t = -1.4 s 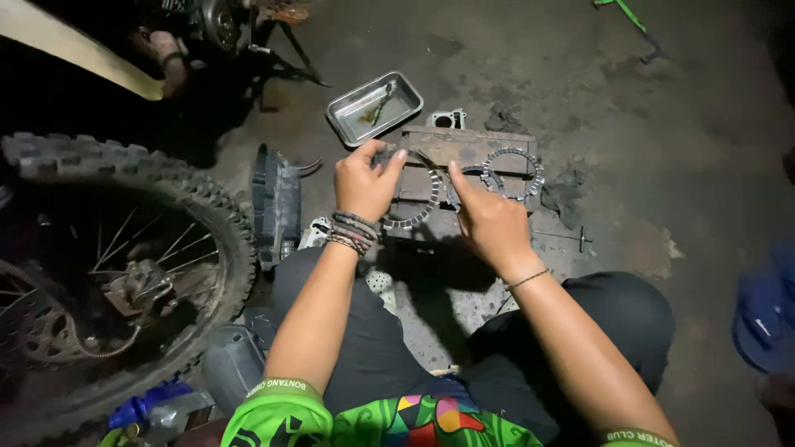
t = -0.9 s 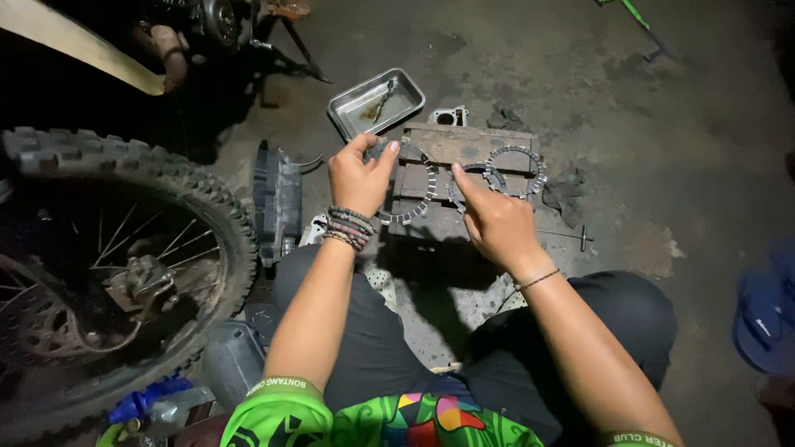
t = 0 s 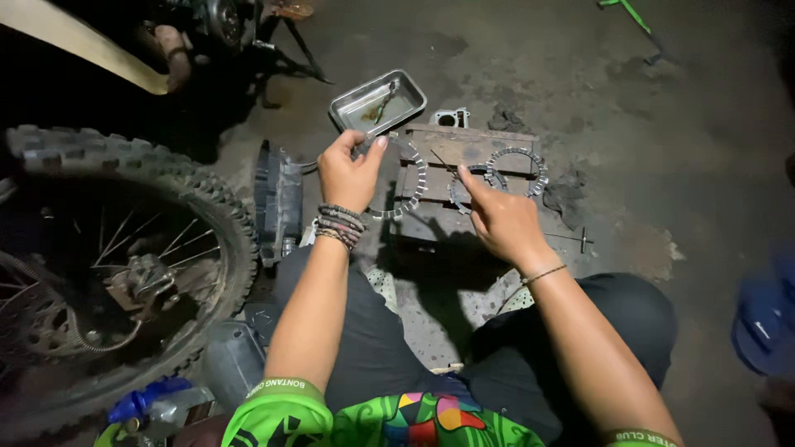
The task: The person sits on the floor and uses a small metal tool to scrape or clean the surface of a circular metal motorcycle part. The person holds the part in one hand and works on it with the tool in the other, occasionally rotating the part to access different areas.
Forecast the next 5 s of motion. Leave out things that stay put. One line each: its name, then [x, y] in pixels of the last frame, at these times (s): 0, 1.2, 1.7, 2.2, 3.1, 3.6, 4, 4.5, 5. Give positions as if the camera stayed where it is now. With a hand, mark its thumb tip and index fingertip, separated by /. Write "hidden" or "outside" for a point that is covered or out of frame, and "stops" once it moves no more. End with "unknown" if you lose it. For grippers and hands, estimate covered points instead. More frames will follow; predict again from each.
toothed metal clutch plate ring: [385, 176] [409, 202] [408, 202] [401, 197] [413, 209] [401, 202] [402, 200] [407, 202] [398, 193]
thin orange hacksaw blade: [447, 166] [440, 172] [436, 174] [448, 170] [433, 176] [452, 173] [443, 174] [442, 176] [451, 177]
left hand: [382, 142]/[369, 141] [416, 172]/[409, 163] [413, 173]/[406, 164] [407, 166]/[400, 157] [420, 181]/[412, 174] [409, 171]/[400, 161] [409, 168]/[402, 161] [414, 174]/[408, 165] [405, 162]/[396, 155]
right hand: [479, 209]/[459, 171] [479, 210]/[452, 171] [476, 210]/[450, 172] [483, 208]/[460, 170] [472, 205]/[442, 173] [487, 205]/[462, 172] [484, 210]/[459, 178] [480, 212]/[457, 176] [488, 211]/[465, 179]

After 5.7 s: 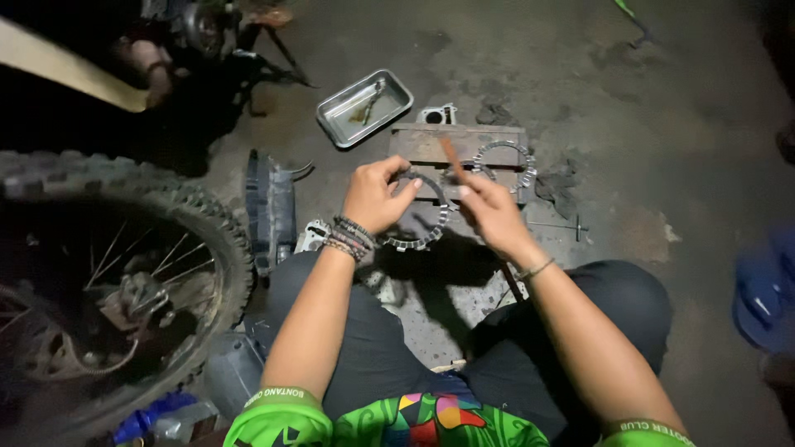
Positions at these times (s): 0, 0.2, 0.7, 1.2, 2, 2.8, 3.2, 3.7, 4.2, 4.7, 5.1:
toothed metal clutch plate ring: [411, 211] [418, 211] [461, 145] [437, 148] [427, 148] [397, 128] [395, 127] [399, 129] [392, 125] [379, 120] [382, 121]
thin orange hacksaw blade: [452, 158] [449, 163] [517, 136] [491, 146] [477, 147] [440, 156] [431, 162] [428, 160] [423, 161] [429, 161] [426, 166]
left hand: [416, 183]/[410, 172] [423, 184]/[411, 140] [431, 175]/[435, 178] [436, 181]/[436, 191] [436, 175]/[440, 191] [411, 162]/[416, 179] [409, 163]/[413, 179] [413, 164]/[416, 178] [405, 161]/[409, 177] [393, 154]/[399, 169] [396, 155]/[402, 172]
right hand: [464, 189]/[452, 186] [451, 195]/[457, 209] [499, 165]/[483, 166] [484, 174]/[476, 180] [480, 178]/[463, 184] [465, 204]/[453, 166] [463, 213]/[442, 174] [463, 213]/[439, 176] [460, 212]/[434, 182] [462, 209]/[438, 172] [462, 213]/[437, 181]

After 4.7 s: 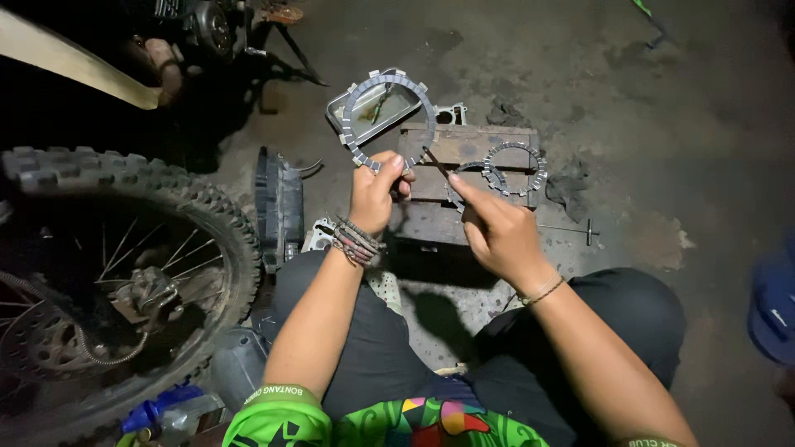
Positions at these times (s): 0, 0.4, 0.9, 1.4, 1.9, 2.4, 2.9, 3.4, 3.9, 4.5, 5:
toothed metal clutch plate ring: [389, 122] [391, 123] [416, 138] [395, 126] [409, 133] [412, 134] [396, 125] [394, 125] [399, 129] [402, 132] [390, 123]
thin orange hacksaw blade: [439, 165] [435, 170] [435, 162] [433, 164] [436, 163] [434, 161] [456, 153] [436, 172] [433, 168] [432, 167] [439, 166]
left hand: [401, 157]/[408, 172] [405, 158]/[410, 174] [429, 172]/[433, 189] [411, 159]/[418, 176] [424, 166]/[428, 181] [425, 167]/[430, 185] [408, 156]/[415, 174] [406, 157]/[413, 175] [413, 159]/[419, 179] [412, 163]/[421, 181] [402, 155]/[410, 175]
right hand: [471, 215]/[447, 177] [471, 218]/[446, 185] [468, 215]/[445, 178] [467, 214]/[441, 182] [473, 212]/[446, 178] [470, 212]/[445, 179] [486, 213]/[466, 171] [475, 221]/[449, 191] [473, 215]/[445, 185] [471, 215]/[443, 183] [473, 216]/[450, 185]

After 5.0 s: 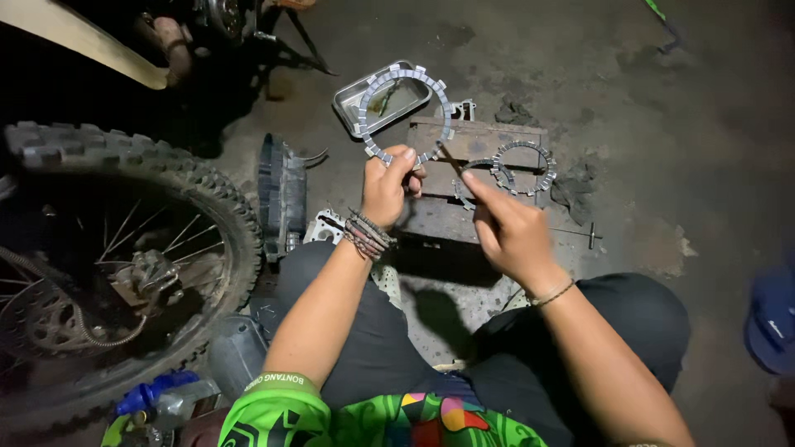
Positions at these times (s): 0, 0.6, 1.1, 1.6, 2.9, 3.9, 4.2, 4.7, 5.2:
toothed metal clutch plate ring: [404, 115] [410, 121] [418, 126] [413, 124] [398, 113] [433, 135] [407, 118] [409, 119] [420, 129]
left hand: [414, 149]/[421, 169] [421, 153]/[428, 174] [428, 159]/[435, 180] [424, 155]/[432, 177] [411, 148]/[418, 170] [440, 166]/[444, 188] [418, 153]/[426, 174] [422, 154]/[429, 175] [430, 161]/[436, 183]

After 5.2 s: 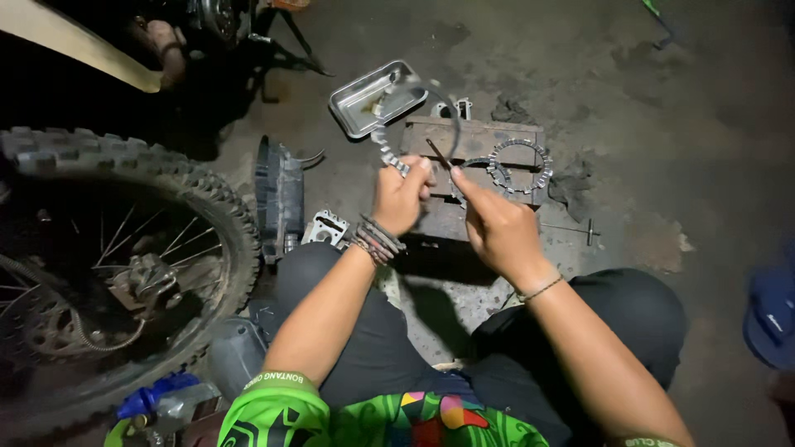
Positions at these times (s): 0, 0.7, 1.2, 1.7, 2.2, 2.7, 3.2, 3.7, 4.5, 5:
toothed metal clutch plate ring: [416, 127] [384, 110] [393, 114] [408, 122] [403, 115] [403, 117] [399, 117] [402, 119] [384, 108] [401, 117]
left hand: [426, 159]/[433, 181] [399, 146]/[406, 163] [409, 148]/[416, 172] [419, 153]/[426, 176] [412, 150]/[419, 172] [416, 152]/[422, 173] [410, 148]/[418, 171] [410, 151]/[420, 173] [397, 141]/[405, 163] [411, 150]/[415, 171]

